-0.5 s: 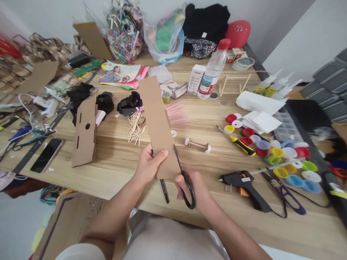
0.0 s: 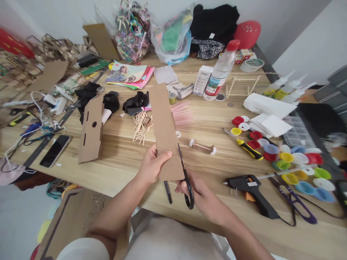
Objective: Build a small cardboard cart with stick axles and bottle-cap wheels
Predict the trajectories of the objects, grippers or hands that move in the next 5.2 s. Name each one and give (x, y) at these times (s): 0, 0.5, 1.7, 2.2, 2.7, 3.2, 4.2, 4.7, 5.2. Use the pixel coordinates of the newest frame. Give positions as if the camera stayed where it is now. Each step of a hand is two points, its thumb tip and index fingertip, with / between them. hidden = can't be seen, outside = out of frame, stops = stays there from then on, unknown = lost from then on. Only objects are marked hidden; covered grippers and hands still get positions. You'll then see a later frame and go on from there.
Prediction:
black scissors: (185, 175) (187, 178) (188, 177) (186, 173) (187, 170) (182, 168) (186, 162) (186, 163) (184, 149)
plain cardboard strip: (165, 132) (163, 130) (167, 142) (164, 138) (165, 138) (164, 141) (170, 145) (170, 145) (170, 152)
left hand: (174, 153)/(166, 151) (175, 152)/(168, 154) (180, 156)/(173, 161) (178, 155)/(170, 161) (178, 154)/(170, 160) (178, 161)/(172, 163) (177, 157)/(173, 160) (179, 160)/(174, 167) (183, 168)/(176, 174)
right hand: (176, 179)/(178, 184) (177, 182)/(183, 188) (179, 179)/(179, 179) (180, 180)/(177, 179) (182, 176)/(177, 178) (176, 171)/(176, 174) (174, 162)/(174, 167) (171, 161)/(166, 167) (174, 163)/(171, 168)

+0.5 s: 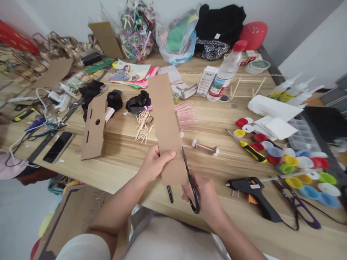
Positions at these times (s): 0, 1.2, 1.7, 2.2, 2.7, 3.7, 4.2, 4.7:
black scissors: (189, 178) (190, 177) (188, 173) (189, 170) (185, 167) (189, 162) (189, 163) (187, 149)
plain cardboard strip: (167, 129) (171, 141) (168, 137) (169, 137) (167, 140) (173, 145) (173, 145) (174, 151)
left hand: (179, 151)/(171, 153) (183, 155)/(176, 160) (181, 154)/(173, 160) (182, 153)/(173, 160) (182, 160)/(175, 162) (181, 156)/(176, 160) (183, 159)/(177, 166) (187, 167)/(179, 174)
right hand: (179, 182)/(185, 187) (181, 178)/(181, 179) (183, 180)/(179, 179) (184, 176)/(179, 178) (179, 170)/(178, 174) (177, 161)/(177, 166) (174, 160)/(168, 166) (176, 162)/(173, 168)

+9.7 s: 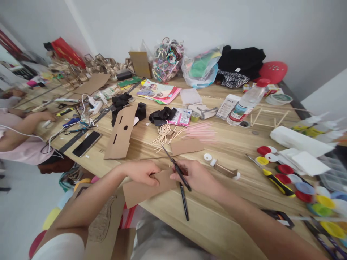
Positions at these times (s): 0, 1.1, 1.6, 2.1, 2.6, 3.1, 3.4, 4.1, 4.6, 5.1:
black scissors: (177, 168) (211, 183) (210, 190) (207, 188) (208, 185) (213, 187) (211, 186) (211, 184) stops
plain cardboard strip: (150, 187) (177, 144) (185, 145) (187, 144) (193, 147) (195, 154) (196, 154) (201, 163) (201, 168) (204, 173)
left hand: (158, 188)/(148, 181) (197, 160)/(189, 163) (206, 168)/(196, 168) (209, 168)/(198, 168) (213, 171)/(199, 171) (207, 160)/(197, 166) (207, 160)/(196, 167) (211, 153)/(196, 160) (215, 160)/(200, 166) (220, 168)/(205, 173)
right hand: (168, 175)/(178, 176) (209, 184)/(200, 188) (209, 189)/(200, 193) (194, 185)/(201, 194) (193, 179)/(195, 189) (210, 181)/(201, 192) (205, 180)/(201, 194) (203, 176)/(200, 188) (199, 174)/(196, 189) (204, 173)/(204, 190)

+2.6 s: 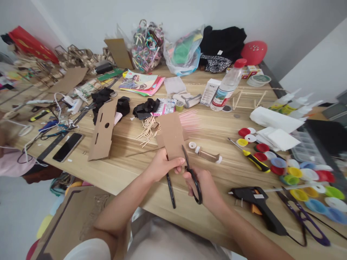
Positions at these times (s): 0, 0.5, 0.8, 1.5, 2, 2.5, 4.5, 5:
black scissors: (191, 173) (193, 174) (191, 173) (192, 171) (192, 172) (194, 172) hidden (156, 139)
plain cardboard strip: (173, 138) (176, 145) (176, 144) (179, 153) (181, 158) (183, 162) (153, 149) (152, 150)
left hand: (191, 159)/(181, 161) (185, 149)/(179, 155) (186, 149)/(178, 156) (185, 142)/(177, 150) (192, 148)/(181, 155) (197, 155)/(186, 162) (136, 128)/(136, 135) (137, 128)/(139, 134)
right hand: (175, 169)/(179, 178) (187, 170)/(184, 180) (182, 169)/(184, 182) (180, 166)/(183, 177) (178, 164)/(180, 178) (183, 162)/(187, 178) unknown

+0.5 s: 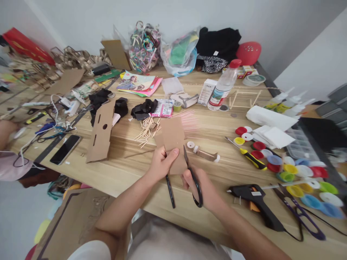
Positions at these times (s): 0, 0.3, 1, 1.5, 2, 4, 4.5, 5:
black scissors: (191, 173) (190, 173) (191, 170) (191, 172) (193, 171) hidden (155, 140) (159, 142)
plain cardboard strip: (174, 144) (174, 144) (178, 153) (180, 157) (182, 161) (152, 150) (151, 150) (147, 148)
left hand: (184, 149)/(178, 155) (184, 149)/(177, 156) (183, 141)/(176, 150) (190, 147)/(180, 155) (195, 154)/(185, 162) (134, 129)/(135, 136) (136, 129)/(138, 135) (133, 132)/(137, 143)
right hand: (185, 169)/(183, 180) (181, 168)/(183, 181) (179, 166)/(182, 177) (177, 164)/(179, 178) (181, 162)/(186, 178) unknown

